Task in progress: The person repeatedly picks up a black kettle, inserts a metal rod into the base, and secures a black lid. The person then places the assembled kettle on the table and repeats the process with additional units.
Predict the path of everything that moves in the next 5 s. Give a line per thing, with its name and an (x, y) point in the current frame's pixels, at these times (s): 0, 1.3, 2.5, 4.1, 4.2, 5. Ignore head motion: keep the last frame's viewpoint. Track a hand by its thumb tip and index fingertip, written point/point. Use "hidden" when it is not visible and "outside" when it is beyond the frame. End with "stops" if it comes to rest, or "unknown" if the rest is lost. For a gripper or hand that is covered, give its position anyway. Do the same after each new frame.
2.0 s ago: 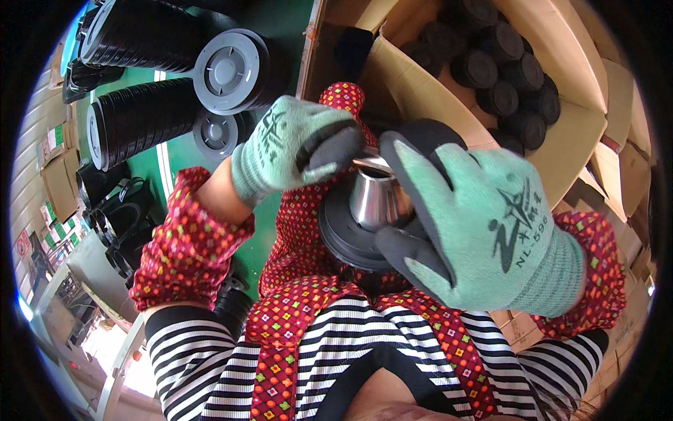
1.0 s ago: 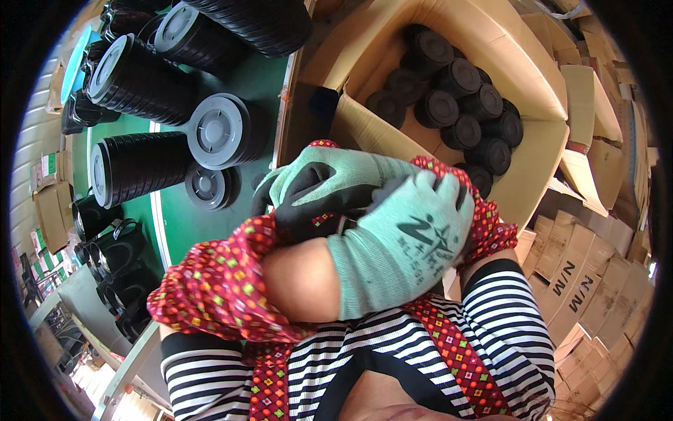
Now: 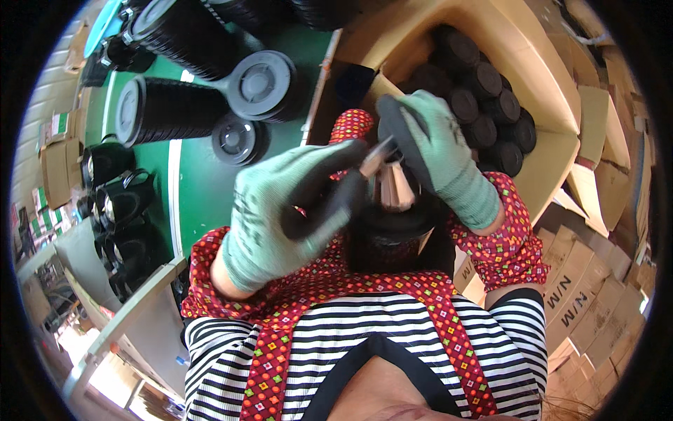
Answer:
metal T-handle wrench: (387, 168) (212, 250) stops
glossy black kettle: (387, 247) (94, 226) (129, 67) stops
glossy black kettle: hidden (71, 205) (88, 151) (232, 229) (235, 227) (295, 262)
round black base lid: (260, 83) (260, 83) (260, 83) (261, 84) (251, 90) (404, 225)
left hand: (336, 189)/(344, 142) (127, 246)/(130, 234) (98, 136)/(88, 142) (243, 224)/(243, 190) (246, 220)/(248, 186) (263, 219)/(239, 198)
right hand: (386, 138)/(373, 110) (263, 174)/(258, 163) (281, 179)/(274, 164) (265, 102)/(248, 55) (262, 111)/(248, 57) (388, 197)/(368, 154)

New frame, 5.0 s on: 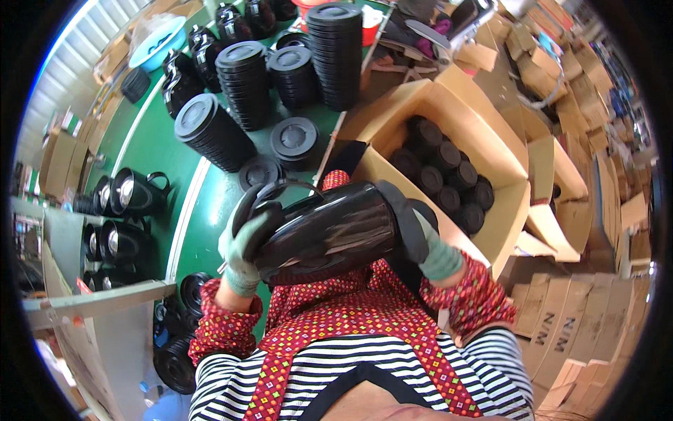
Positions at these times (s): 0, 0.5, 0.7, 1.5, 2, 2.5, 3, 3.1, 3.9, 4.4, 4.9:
metal T-handle wrench: (225, 255) (225, 255) (225, 255) (225, 255) (225, 255) (251, 237) (291, 191) (318, 181) (383, 195) (379, 206) (380, 197)
glossy black kettle: (326, 232) (337, 243) (348, 250) (346, 237) (354, 223) (381, 262) (372, 262) (375, 252) stops
round black base lid: (400, 219) (409, 230) (420, 252) (414, 227) (427, 220) (391, 220) (373, 231) (371, 206) stops
left hand: (283, 230)/(269, 206) (293, 242)/(274, 207) (290, 245)/(284, 217) (302, 241)/(298, 206) (295, 218)/(306, 204) (251, 253)/(233, 217) (272, 223)/(266, 192) (291, 217)/(293, 180) (444, 239)/(441, 220) (442, 250)/(446, 228) (382, 200)/(375, 170)
right hand: (387, 201)/(369, 185) (385, 219)/(372, 183) (397, 241)/(391, 188) (403, 230)/(387, 188) (417, 198)/(401, 173) (374, 216)/(358, 208) (376, 208)/(363, 201) (385, 189)/(369, 174) (374, 195)/(361, 201) (367, 207)/(354, 200) (386, 226)/(376, 192)

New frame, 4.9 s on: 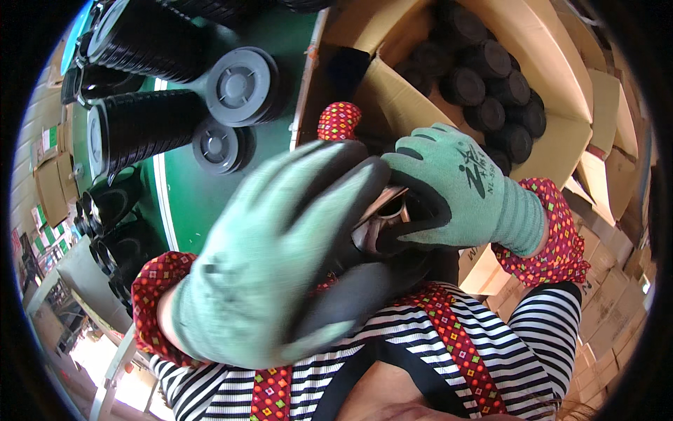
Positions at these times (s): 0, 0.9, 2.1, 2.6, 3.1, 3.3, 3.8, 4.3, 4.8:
metal T-handle wrench: (381, 210) (381, 191) (233, 227) stops
glossy black kettle: (373, 276) (373, 276) (55, 238) (98, 94) (92, 89) stops
glossy black kettle: (110, 200) (110, 200) (110, 200) (110, 200) (112, 192) (114, 191) (118, 232) (215, 314) (257, 242)
left hand: (371, 270)/(369, 173) (356, 165)/(357, 137) (97, 252)/(89, 228) (98, 92)/(102, 94) (122, 174)/(105, 181) (130, 178)/(108, 180) (149, 232)/(125, 225) (191, 257)/(173, 233) (250, 243)/(255, 203)
right hand: (394, 231)/(382, 170) (413, 218)/(406, 155) (250, 184)/(242, 162) (290, 200)/(272, 184) (289, 196)/(277, 180) (286, 192)/(276, 179) (174, 242)/(164, 175) (253, 303)/(223, 214) (225, 159)/(202, 113)

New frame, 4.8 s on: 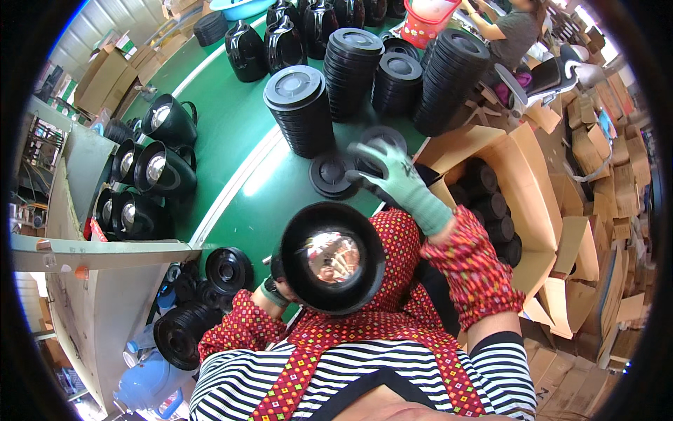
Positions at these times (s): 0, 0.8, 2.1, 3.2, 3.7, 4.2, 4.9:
metal T-handle wrench: (268, 259) (268, 259) hidden (306, 240) (354, 211) (396, 221) (462, 238)
glossy black kettle: (328, 259) (369, 251) (440, 309) (423, 293) (445, 285) stops
round black base lid: (380, 149) (424, 245) (481, 305) (442, 249) (461, 252) stops
left hand: (321, 258)/(333, 233) (359, 252)/(375, 232) (388, 284)/(396, 252) (320, 268)/(320, 223) (330, 238)/(337, 203) (478, 289)/(498, 257) (486, 261)/(479, 229)
right hand: (354, 184)/(351, 147) (415, 284)/(427, 206) (484, 287)/(467, 242) (435, 238)/(426, 241) (441, 227)/(439, 202) (428, 228)/(430, 205) (443, 254)/(445, 223)

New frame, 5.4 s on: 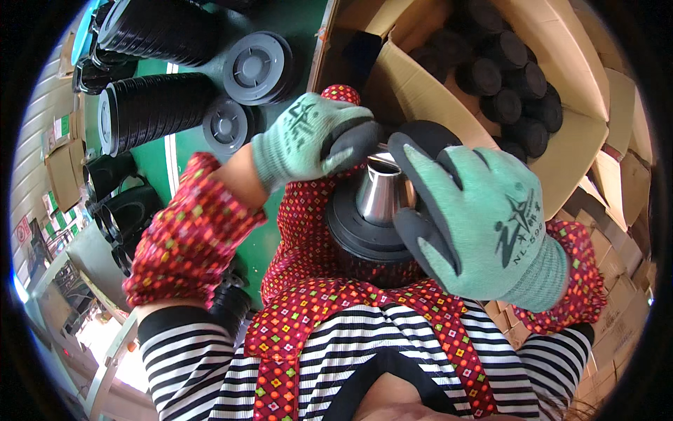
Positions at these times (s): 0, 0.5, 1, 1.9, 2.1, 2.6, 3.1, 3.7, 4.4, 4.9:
metal T-handle wrench: (383, 177) (421, 170) (392, 165) (379, 130) (294, 114) (247, 183) (240, 193) stops
glossy black kettle: (379, 265) (379, 265) (379, 265) (379, 265) (379, 265) (366, 248) (153, 218) (123, 65) (117, 66) (117, 66)
glossy black kettle: (107, 174) (107, 174) (107, 174) (107, 174) (107, 174) (107, 174) (107, 174) (107, 174) (90, 149) (169, 221)
left hand: (348, 166)/(367, 123) (385, 206)/(403, 170) (486, 249)/(497, 215) (331, 174)/(330, 108) (264, 178)/(272, 143) (252, 208)/(218, 187) (180, 253)/(178, 235) (140, 66)/(139, 77) (97, 148)/(90, 157) (198, 268)/(173, 268)
right hand: (424, 222)/(409, 146) (414, 128)/(372, 88) (368, 158)/(341, 141) (401, 149)/(423, 98) (373, 128)/(360, 49) (407, 218)/(406, 147) (237, 133)/(237, 131) (279, 172)/(273, 156) (262, 174)/(258, 154) (152, 239)/(164, 188)

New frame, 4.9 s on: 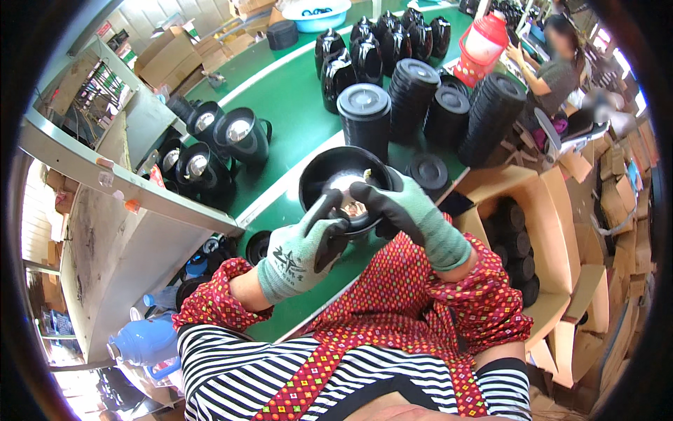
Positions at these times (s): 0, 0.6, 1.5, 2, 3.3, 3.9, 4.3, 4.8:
metal T-handle wrench: (355, 230) (355, 230) (355, 230) (355, 230) (355, 230) (355, 230) (355, 230) (368, 218)
glossy black kettle: (345, 193) (379, 261) (402, 245) (441, 261) (456, 266) (459, 271) (485, 290) (455, 303)
round black base lid: (428, 171) (428, 171) (459, 241) (493, 276) (493, 290) (512, 290) (519, 267) (465, 276)
left hand: (335, 239)/(340, 216) (370, 250)/(383, 238) (391, 260)/(402, 246) (406, 247)/(410, 217) (424, 251)/(431, 212) (422, 269)/(438, 247) (404, 299)/(416, 258) (349, 236)/(355, 211)
right hand: (358, 185)/(363, 174) (411, 224)/(395, 207) (444, 273)/(462, 214) (500, 255)/(479, 237) (503, 263)/(487, 241) (479, 311)/(511, 259) (519, 262)/(505, 243) (468, 266)/(462, 245)

